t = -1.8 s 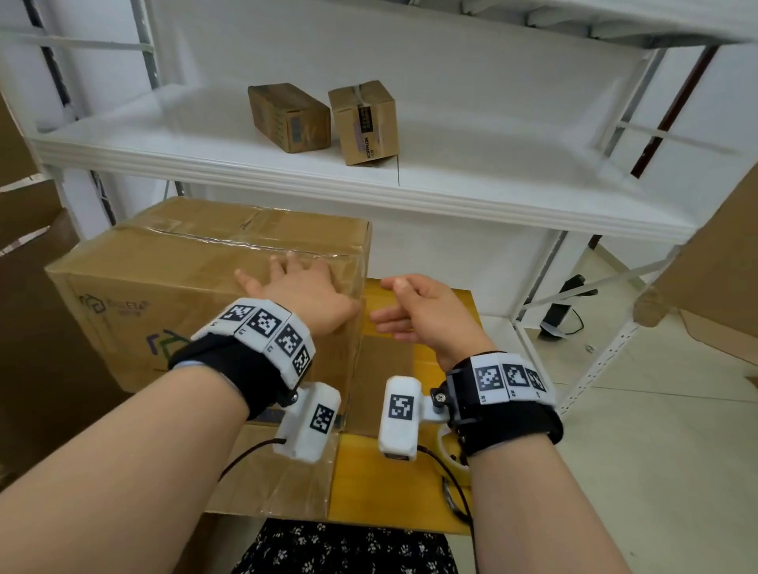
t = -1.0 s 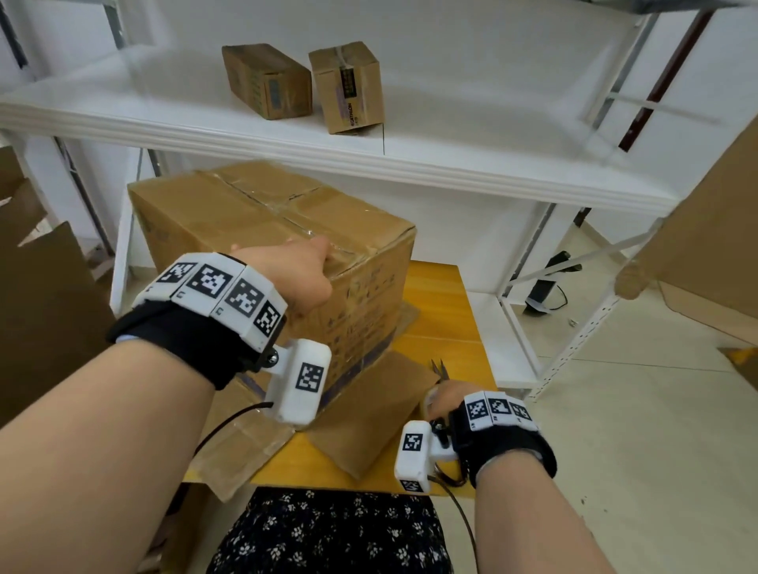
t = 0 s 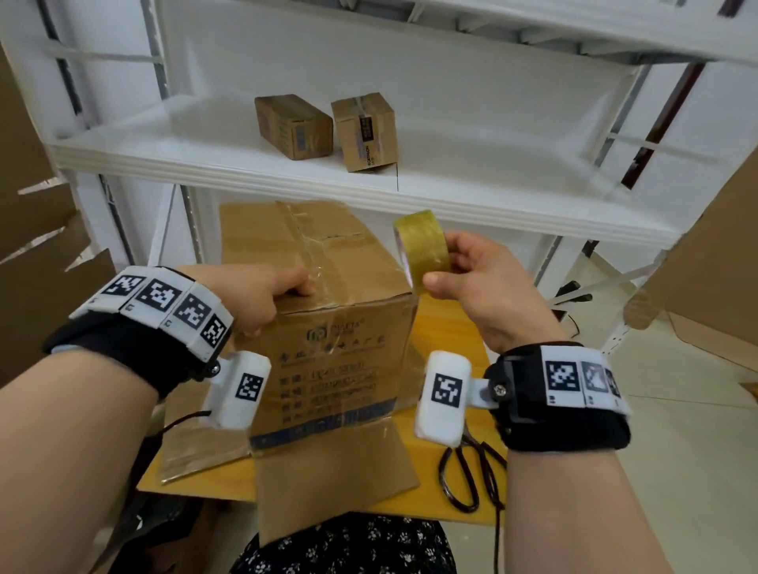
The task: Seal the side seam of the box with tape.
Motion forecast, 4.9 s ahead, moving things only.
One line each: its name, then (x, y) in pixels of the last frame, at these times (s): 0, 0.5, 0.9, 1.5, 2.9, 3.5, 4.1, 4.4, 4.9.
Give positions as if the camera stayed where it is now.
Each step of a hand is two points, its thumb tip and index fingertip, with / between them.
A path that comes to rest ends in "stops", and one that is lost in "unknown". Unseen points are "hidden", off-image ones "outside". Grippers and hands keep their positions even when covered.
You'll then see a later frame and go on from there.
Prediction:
yellowish clear tape roll: (422, 250) (324, 252) (324, 246) (332, 259) (400, 241) (357, 255) (358, 259) (362, 256) (372, 256)
left hand: (255, 323)/(316, 299) (350, 282)/(348, 222) (331, 270)/(323, 227) (324, 255)/(318, 243) (300, 246)/(303, 245) (337, 254)/(336, 236) (331, 258)/(325, 250) (332, 254)/(335, 257) (321, 269)/(320, 265)
right hand: (426, 283)/(419, 246) (341, 262)/(336, 229) (354, 234)/(353, 219) (338, 261)/(345, 244) (404, 253)/(418, 238) (375, 264)/(379, 252) (379, 265)/(378, 251) (385, 268)/(384, 246) (396, 272)/(394, 242)

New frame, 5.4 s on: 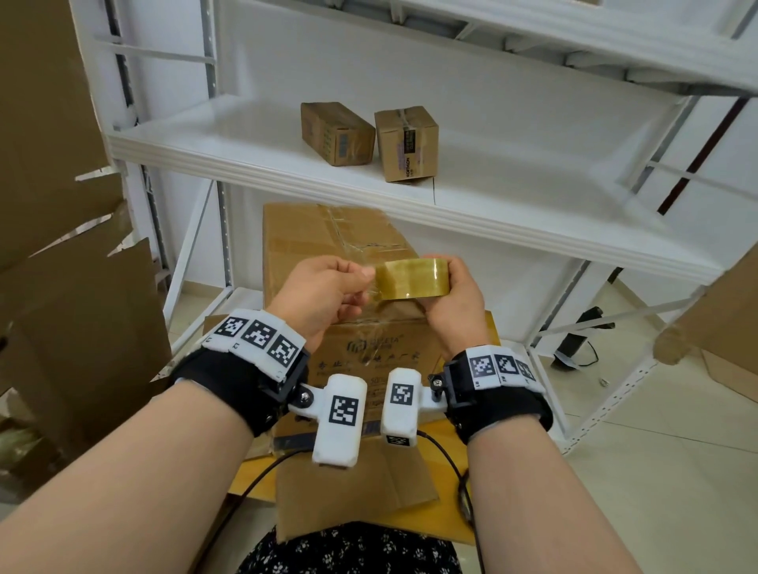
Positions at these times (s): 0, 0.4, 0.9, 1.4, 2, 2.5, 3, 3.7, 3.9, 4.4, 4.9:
yellowish clear tape roll: (412, 279) (406, 248) (389, 257) (388, 281) stops
left hand: (371, 276)/(367, 279) (319, 247)/(322, 251) (265, 279)/(263, 282) (245, 314)/(251, 318) (263, 331)/(262, 337) (269, 325)/(271, 341) (259, 293)/(256, 293) (295, 293)/(305, 278) (295, 301)/(308, 292) (310, 308)/(314, 303) (312, 303)/(311, 304)
right hand: (408, 284)/(417, 257) (420, 253)/(427, 223) (398, 257)/(408, 237) (399, 278)/(399, 243) (399, 271)/(402, 249) (402, 268)/(401, 264) (401, 269)/(402, 266) (400, 272)/(403, 266) (397, 272)/(399, 267) (391, 279)/(398, 265) (407, 270)/(408, 259)

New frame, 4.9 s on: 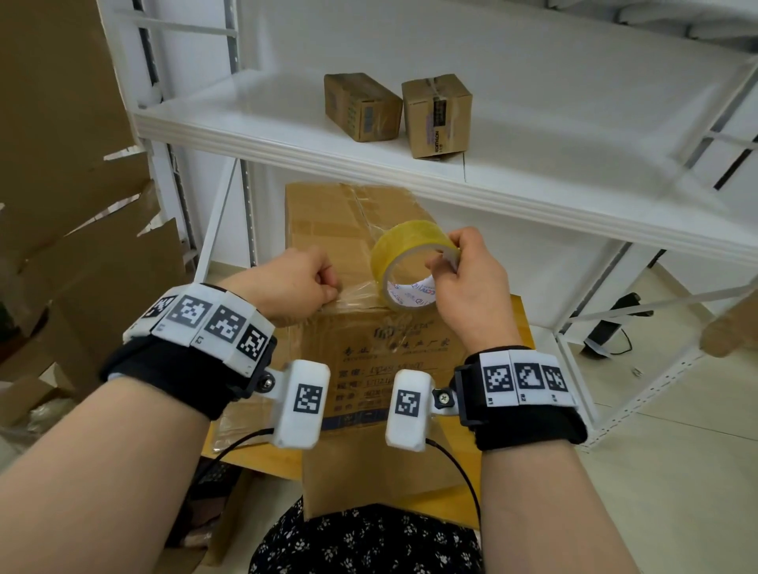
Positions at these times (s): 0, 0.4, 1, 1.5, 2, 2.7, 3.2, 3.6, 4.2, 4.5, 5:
large cardboard box: (365, 310) (369, 310) (369, 312) (372, 312) (373, 313) (380, 311) (363, 314) (368, 315) (371, 310) (375, 310) (347, 309)
yellowish clear tape roll: (413, 265) (417, 267) (415, 273) (414, 303) (422, 272) (427, 269) (399, 274) (405, 275) (433, 277) (431, 275) (389, 272)
left hand: (337, 286)/(337, 287) (356, 291)/(355, 292) (352, 294)/(357, 294) (348, 296)/(363, 299) (349, 292)/(364, 294) (374, 301)/(372, 295) (339, 294)/(351, 286) (346, 298)/(355, 291) (359, 295)/(367, 300) (373, 301)/(376, 299) (339, 293)/(348, 287)
right hand: (438, 252)/(439, 240) (445, 262)/(444, 248) (401, 285)/(419, 264) (424, 333)/(411, 279) (430, 285)/(423, 275) (440, 263)/(433, 269) (399, 300)/(409, 267) (416, 314)/(415, 279) (443, 310)/(446, 278) (444, 297)/(447, 276) (397, 312)/(407, 277)

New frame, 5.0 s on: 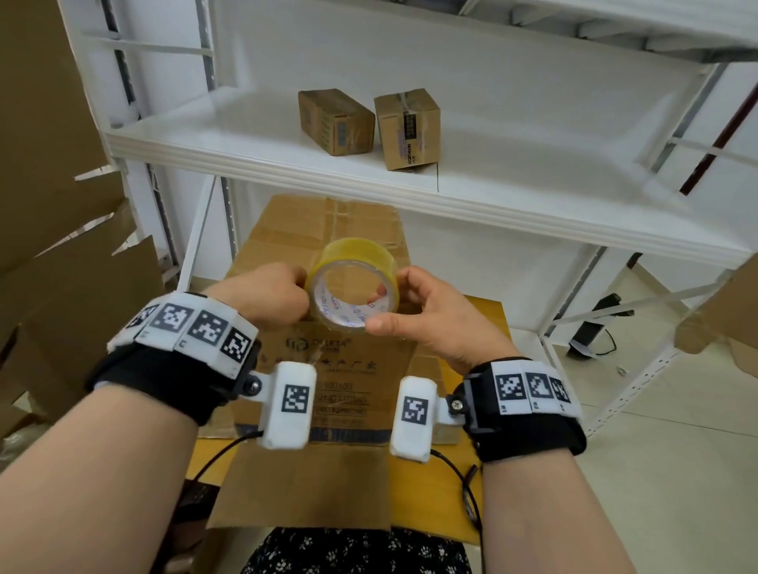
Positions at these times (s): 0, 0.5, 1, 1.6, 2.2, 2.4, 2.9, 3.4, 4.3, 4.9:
yellowish clear tape roll: (353, 284) (372, 289) (384, 290) (376, 289) (397, 290) (394, 294) (370, 289) (401, 292) (415, 291) (422, 295)
left hand: (307, 307)/(317, 301) (312, 302)/(319, 308) (320, 306)/(328, 308) (328, 311)/(346, 296) (350, 309)/(358, 307) (342, 312)/(362, 308) (337, 309)/(344, 304) (345, 311)/(342, 317) (357, 309)/(368, 314) (366, 314)/(370, 320)
right hand: (361, 324)/(373, 288) (389, 320)/(394, 295) (404, 315)/(402, 294) (396, 301)/(396, 296) (420, 295)/(415, 291) (407, 313)/(412, 294) (383, 313)/(391, 298) (418, 307)/(422, 300) (429, 297)/(429, 286) (441, 304)/(431, 298)

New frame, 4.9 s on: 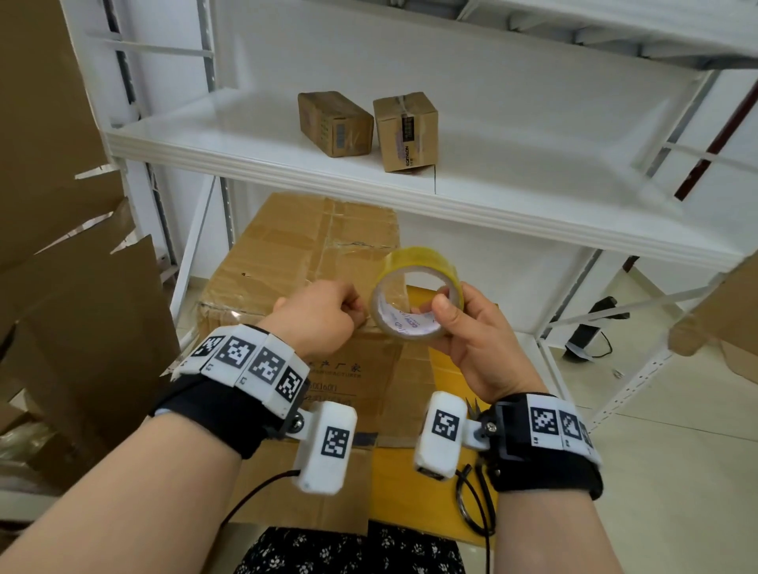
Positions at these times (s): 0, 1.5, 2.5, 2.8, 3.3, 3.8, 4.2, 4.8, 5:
yellowish clear tape roll: (416, 293) (432, 305) (427, 295) (432, 296) (457, 301) (461, 307) (457, 322) (473, 343) (473, 360)
left hand: (362, 312)/(365, 318) (376, 324)/(391, 319) (380, 318)/(394, 317) (384, 318)/(389, 318) (397, 313)/(394, 325) (402, 306)/(407, 315) (400, 313)/(408, 323) (409, 312)/(414, 321) (409, 309)/(412, 320)
right hand: (435, 302)/(425, 297) (453, 307)/(423, 309) (443, 313)/(431, 308) (452, 310)/(442, 307) (480, 318)/(461, 312) (477, 325)/(463, 315) (451, 352)/(461, 328) (471, 375)/(479, 346) (473, 393)/(483, 368)

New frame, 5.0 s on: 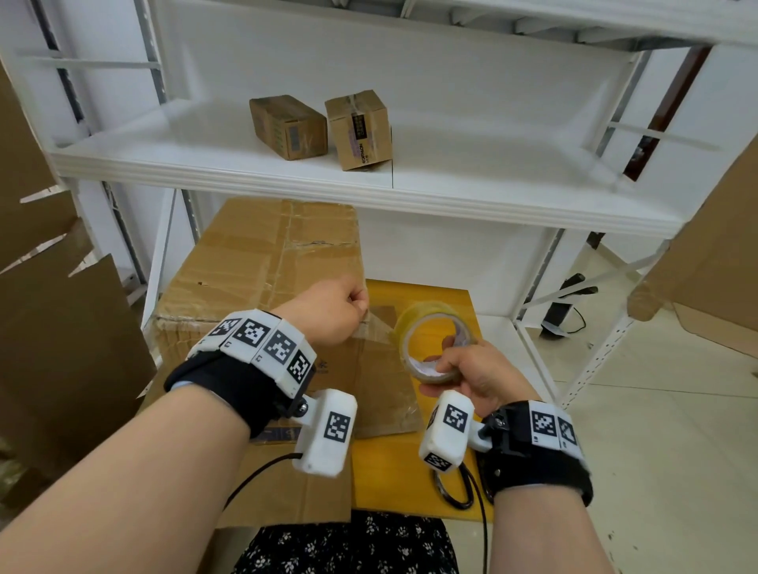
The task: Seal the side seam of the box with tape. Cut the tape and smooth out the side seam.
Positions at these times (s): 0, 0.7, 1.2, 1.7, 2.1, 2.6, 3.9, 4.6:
yellowish clear tape roll: (434, 342) (406, 362) (385, 382) (387, 384) (382, 393) (374, 390) (384, 379) (384, 379)
black scissors: (459, 478) (459, 478) (459, 478) (459, 478) (459, 478) (459, 478) (458, 446) (456, 452)
left hand: (362, 299)/(367, 309) (369, 320)/(359, 318) (366, 328)/(355, 316) (362, 331)/(354, 324) (354, 329)/(349, 326) (358, 337)/(344, 325) (361, 414)/(352, 432) (379, 420)/(377, 415)
right hand: (436, 373)/(442, 349) (398, 400)/(408, 373) (396, 357)/(394, 374) (383, 337)/(393, 367) (364, 346)/(384, 376) (346, 341)/(374, 368) (473, 442)/(466, 434) (469, 482)/(472, 493)

